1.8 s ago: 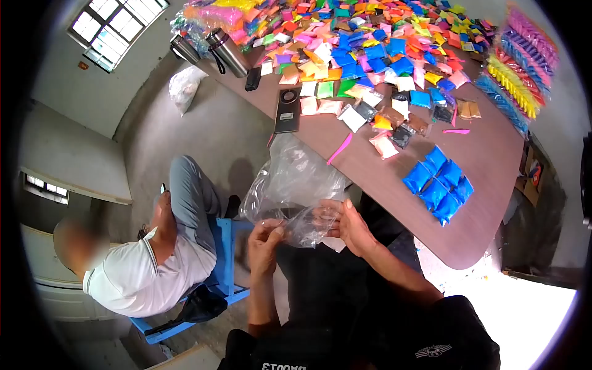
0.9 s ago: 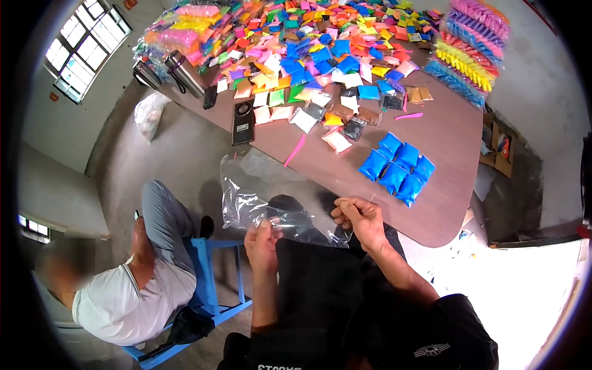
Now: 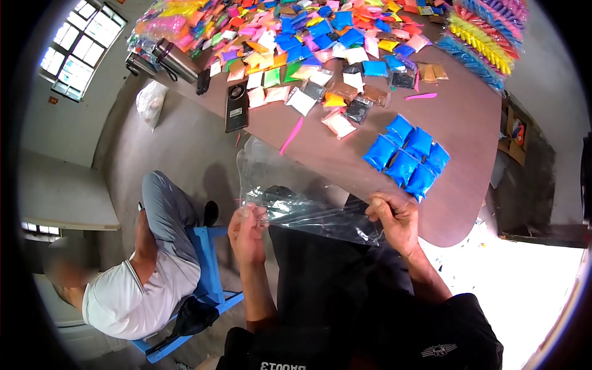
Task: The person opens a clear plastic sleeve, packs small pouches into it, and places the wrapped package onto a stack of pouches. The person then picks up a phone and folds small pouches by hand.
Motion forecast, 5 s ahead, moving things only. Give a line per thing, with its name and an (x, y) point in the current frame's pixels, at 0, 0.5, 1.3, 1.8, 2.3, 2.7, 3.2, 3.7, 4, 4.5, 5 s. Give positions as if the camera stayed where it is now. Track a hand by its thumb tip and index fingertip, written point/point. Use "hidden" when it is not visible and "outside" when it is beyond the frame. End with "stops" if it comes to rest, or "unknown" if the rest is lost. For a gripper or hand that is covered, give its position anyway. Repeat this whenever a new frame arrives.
clear plastic sleeve: (305, 199) (293, 226) (291, 200) (307, 210) (336, 200) (365, 190) (398, 182) (466, 195) (461, 206) (454, 209) (454, 216)
left hand: (244, 211)/(250, 205) (221, 223)/(227, 213) (316, 248)/(304, 227) (246, 228)/(231, 215) (269, 222)/(271, 221) (292, 214)/(293, 214) (329, 209)/(326, 195) (402, 218)/(402, 194) (409, 223)/(409, 198) (409, 213)/(409, 197) (406, 211)/(406, 206)
right hand: (375, 201)/(369, 197) (357, 225)/(357, 215) (304, 231)/(297, 206) (373, 201)/(357, 202) (398, 201)/(393, 200) (430, 194)/(425, 201) (454, 196)/(447, 199) (441, 217)/(456, 199) (421, 211)/(430, 195) (429, 204)/(434, 199) (437, 208)/(441, 202)

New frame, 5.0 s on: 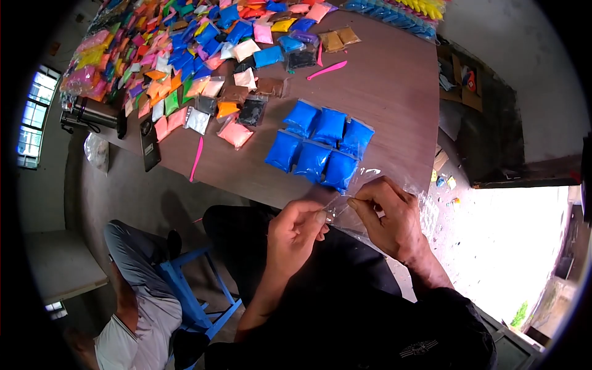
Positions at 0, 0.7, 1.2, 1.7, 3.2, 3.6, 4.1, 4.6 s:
clear plastic sleeve: (384, 208) (377, 233) (435, 175) (450, 137) (360, 117) (374, 114) (384, 118) (368, 122)
blue pouch: (356, 138) (356, 138) (356, 138) (343, 126) (294, 109) (358, 148) (380, 169) (388, 183)
blue pouch: (283, 151) (283, 151) (283, 151) (273, 151) hidden (256, 154) stops
blue pouch: (329, 127) (329, 127) (329, 127) (312, 120) hidden (284, 126) stops
blue pouch: (301, 118) (301, 118) (301, 118) (287, 116) hidden (263, 117) stops
left hand: (321, 215)/(321, 208) (324, 213)/(320, 211) (349, 188)/(346, 161) (340, 158)/(348, 132) (295, 120)/(283, 106) (351, 153)/(353, 138) (369, 170)/(377, 160) (381, 188)/(386, 178)
right hand: (357, 204)/(360, 197) (353, 215)/(362, 205) (428, 204)/(426, 201) (431, 182)/(429, 177) (360, 175)/(361, 170) (374, 176)/(374, 168) (403, 162)/(405, 150) (377, 203)/(405, 169)

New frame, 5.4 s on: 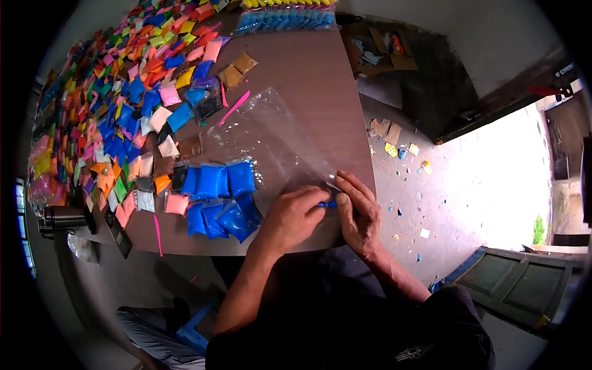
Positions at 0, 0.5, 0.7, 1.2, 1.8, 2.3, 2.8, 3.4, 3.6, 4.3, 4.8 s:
clear plastic sleeve: (276, 150) (278, 156) (270, 166) (284, 156) (287, 169) (282, 171) (286, 170) (291, 157) (295, 158) (282, 165) (284, 160)
blue pouch: (328, 203) (340, 203) (336, 207) (345, 206) (340, 207) (340, 206) (339, 206) (341, 209) (343, 210) (337, 209) (336, 208)
blue pouch: (196, 219) (196, 219) (196, 219) (196, 219) (196, 219) (197, 215) (215, 215) (329, 197) stops
blue pouch: (214, 221) (214, 221) (214, 221) (214, 221) (214, 221) (214, 221) (214, 221) (214, 221) (214, 221) (221, 217) (248, 217)
left hand: (322, 207)/(326, 196) (329, 215)/(333, 205) (332, 220)/(336, 209) (331, 219)/(336, 209) (233, 219)/(222, 206) (231, 224)/(220, 204) (238, 231)/(229, 208) (321, 203)/(323, 192) (327, 208)/(328, 195) (234, 213)/(224, 201) (247, 219)/(236, 199)
right hand: (340, 196)/(339, 181) (346, 196)/(345, 180) (348, 197)/(342, 180) (355, 199)/(353, 183) (354, 196)/(352, 181) (353, 194)/(353, 182) (351, 195)/(354, 183) (352, 196)/(355, 182) (355, 194)/(357, 184) (348, 194)/(347, 184) (351, 197)/(349, 183)

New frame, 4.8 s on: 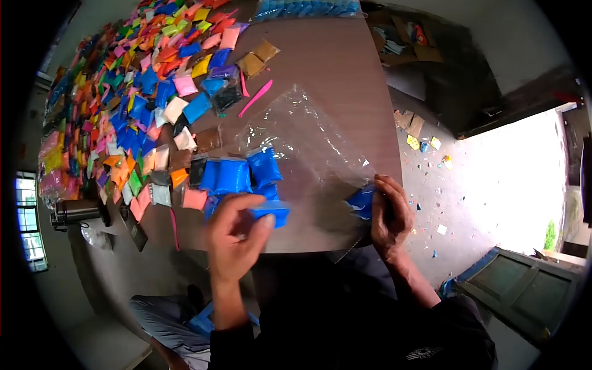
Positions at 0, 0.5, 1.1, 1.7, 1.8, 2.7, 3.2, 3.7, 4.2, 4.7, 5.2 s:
clear plastic sleeve: (310, 155) (311, 151) (316, 148) (319, 150) (316, 151) (319, 153) (323, 148) (327, 144) (325, 145) (325, 158) (329, 154)
blue pouch: (270, 215) (349, 190) (358, 189) (360, 188) (358, 188) (357, 190) stops
blue pouch: (252, 217) (252, 217) (252, 217) (252, 217) (252, 217) (244, 217) (341, 183) (349, 180) (360, 183) (351, 181) (351, 181)
blue pouch: (268, 204) (268, 204) (268, 204) (268, 204) (268, 204) (268, 204) (268, 204) (268, 204) (268, 204) (268, 204) (273, 216)
left hand: (271, 220)/(259, 198) (337, 199)/(335, 188) (343, 196)/(350, 183) (342, 200)/(352, 186) (335, 200)/(343, 184) (244, 214)/(245, 206) (329, 171)/(324, 169) (333, 185)/(334, 170) (342, 190)/(348, 176) (262, 191)/(258, 182) (273, 214)/(261, 195)

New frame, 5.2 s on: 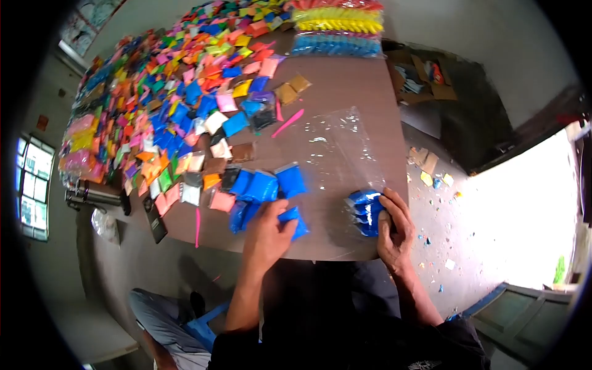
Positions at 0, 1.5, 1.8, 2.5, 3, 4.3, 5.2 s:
blue pouch: (369, 229) (369, 229) (369, 230) (369, 229) (368, 229) (362, 242) (362, 241)
blue pouch: (367, 219) (368, 219) (368, 219) (368, 219) (366, 218) (359, 231) (360, 230)
blue pouch: (365, 209) (366, 208) (367, 209) (366, 208) (364, 208) (356, 221) (358, 220)
blue pouch: (364, 198) (366, 198) (367, 198) (366, 197) (363, 197) (354, 211) (356, 209)
blue pouch: (293, 223) (367, 187) (367, 188) (367, 187) (364, 187) (353, 201) (354, 198)
blue pouch: (290, 181) hidden (298, 186) (332, 165) (364, 176) (356, 192) (355, 189)
blue pouch: (262, 187) (262, 187) (262, 187) (262, 187) (262, 187) (275, 180) (354, 178)
left hand: (294, 221)/(285, 203) (317, 179)/(314, 164) (294, 179)/(290, 162) (318, 173)/(315, 166) (349, 178)/(349, 173) (277, 188)/(268, 163) (338, 180)/(340, 169)
right hand: (385, 215)/(382, 200) (380, 202)/(384, 182) (379, 203)/(384, 183) (379, 202)/(384, 182) (376, 189)/(380, 169) (368, 203)/(369, 183) (365, 193)/(371, 165)

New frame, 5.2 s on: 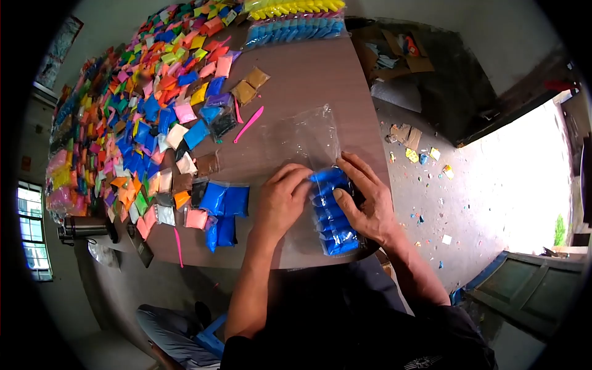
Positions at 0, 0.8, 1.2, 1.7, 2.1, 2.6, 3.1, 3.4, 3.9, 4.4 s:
blue pouch: (214, 198) (213, 196) (216, 198) (290, 166) (326, 165) stops
blue pouch: (212, 235) (212, 235) (212, 235) (212, 235) (212, 235) (212, 235) (212, 235) (212, 235) (193, 249) (195, 226)
left hand: (307, 181)/(308, 170) (213, 197)/(203, 186) (218, 202)/(208, 187) (280, 175)/(277, 162) (307, 171)/(308, 161) (304, 172)/(308, 157) (240, 248)/(232, 245) (214, 242)/(199, 238) (181, 258)/(188, 249) (193, 237)/(185, 215)

